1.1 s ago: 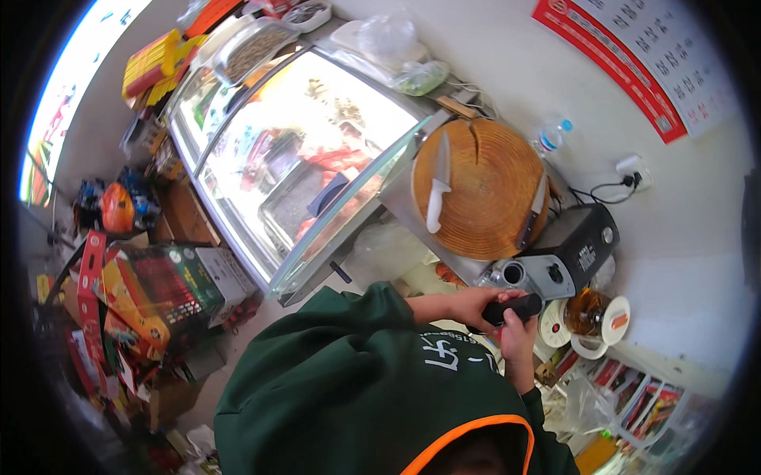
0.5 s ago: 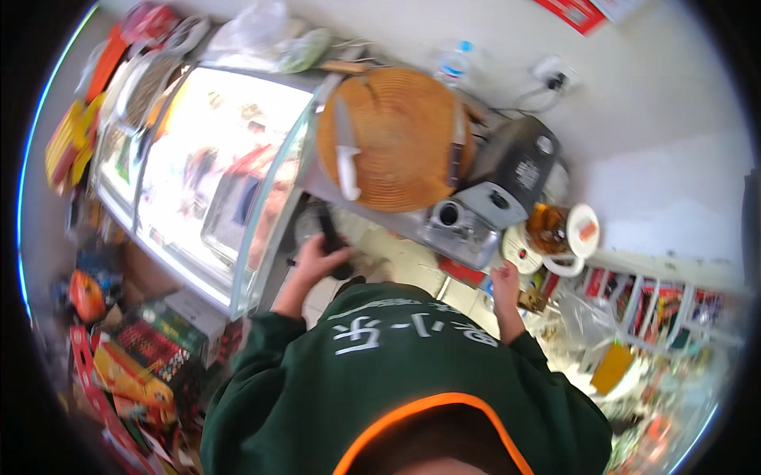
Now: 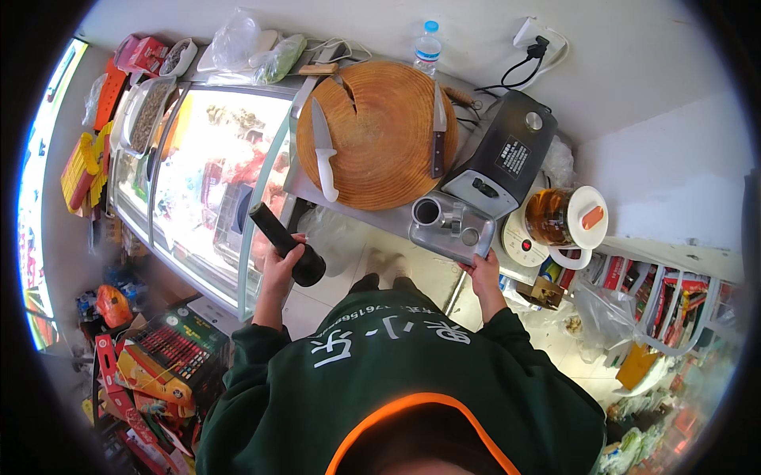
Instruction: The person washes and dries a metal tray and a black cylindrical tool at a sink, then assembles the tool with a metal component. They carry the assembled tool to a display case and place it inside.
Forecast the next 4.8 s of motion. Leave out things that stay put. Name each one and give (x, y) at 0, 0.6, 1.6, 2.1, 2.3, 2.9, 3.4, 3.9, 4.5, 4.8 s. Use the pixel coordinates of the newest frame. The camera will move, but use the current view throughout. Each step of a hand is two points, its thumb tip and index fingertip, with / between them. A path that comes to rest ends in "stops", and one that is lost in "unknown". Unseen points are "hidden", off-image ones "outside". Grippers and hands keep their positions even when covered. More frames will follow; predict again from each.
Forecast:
black cylindrical meat pusher: (288, 246) (236, 254) (205, 186) (159, 255) (172, 250) (186, 236) (190, 231) (199, 228) (222, 207) (218, 189)
metal grinder head with tray: (452, 227) (448, 246) (224, 219) (217, 204) (217, 202) (227, 195) (220, 198) (210, 203) stops
sliding glass display case door: (214, 190) (214, 190) (204, 173) stops
left hand: (301, 249)/(302, 242) (229, 246)/(239, 243) (195, 181)/(202, 175) (159, 257)/(170, 251) (175, 252)/(182, 242) (193, 235)/(192, 222) (197, 227)/(199, 222) (206, 224)/(207, 222) (217, 199)/(226, 201) (209, 182)/(216, 184)
right hand: (473, 255)/(477, 244) (487, 268)/(490, 250) (282, 217)/(284, 205) (239, 184)/(238, 183) (233, 182)/(232, 181) (234, 173)/(232, 172) (232, 168)/(232, 165) (236, 185)/(238, 182) (261, 196)/(259, 191) (257, 193)/(257, 193)

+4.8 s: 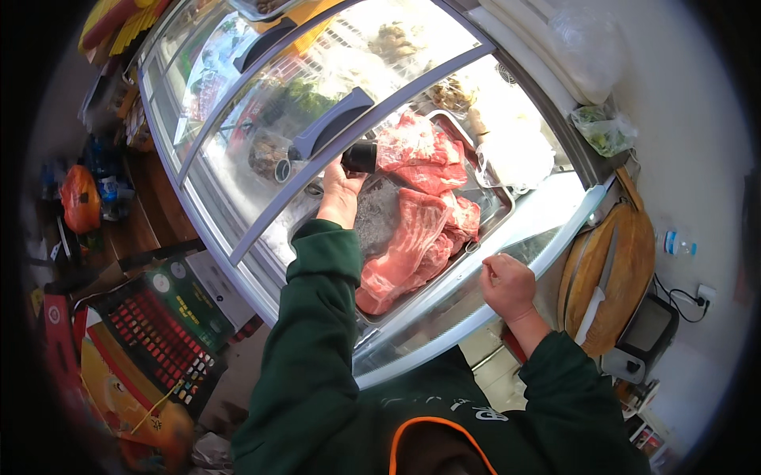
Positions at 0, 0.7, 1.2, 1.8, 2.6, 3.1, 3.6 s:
slab of raw pork: (419, 151) (419, 151) (419, 151) (432, 154) (438, 150) (419, 151) (480, 166)
left hand: (342, 141)/(343, 145) (348, 202)/(343, 197) (387, 175)/(381, 181) (405, 167)/(396, 162) (442, 174)/(430, 171) (428, 169)/(421, 165) (471, 155)/(473, 156)
right hand: (488, 266)/(488, 266) (483, 266)/(487, 270) (481, 268)/(487, 274) (480, 277)/(486, 282) stops

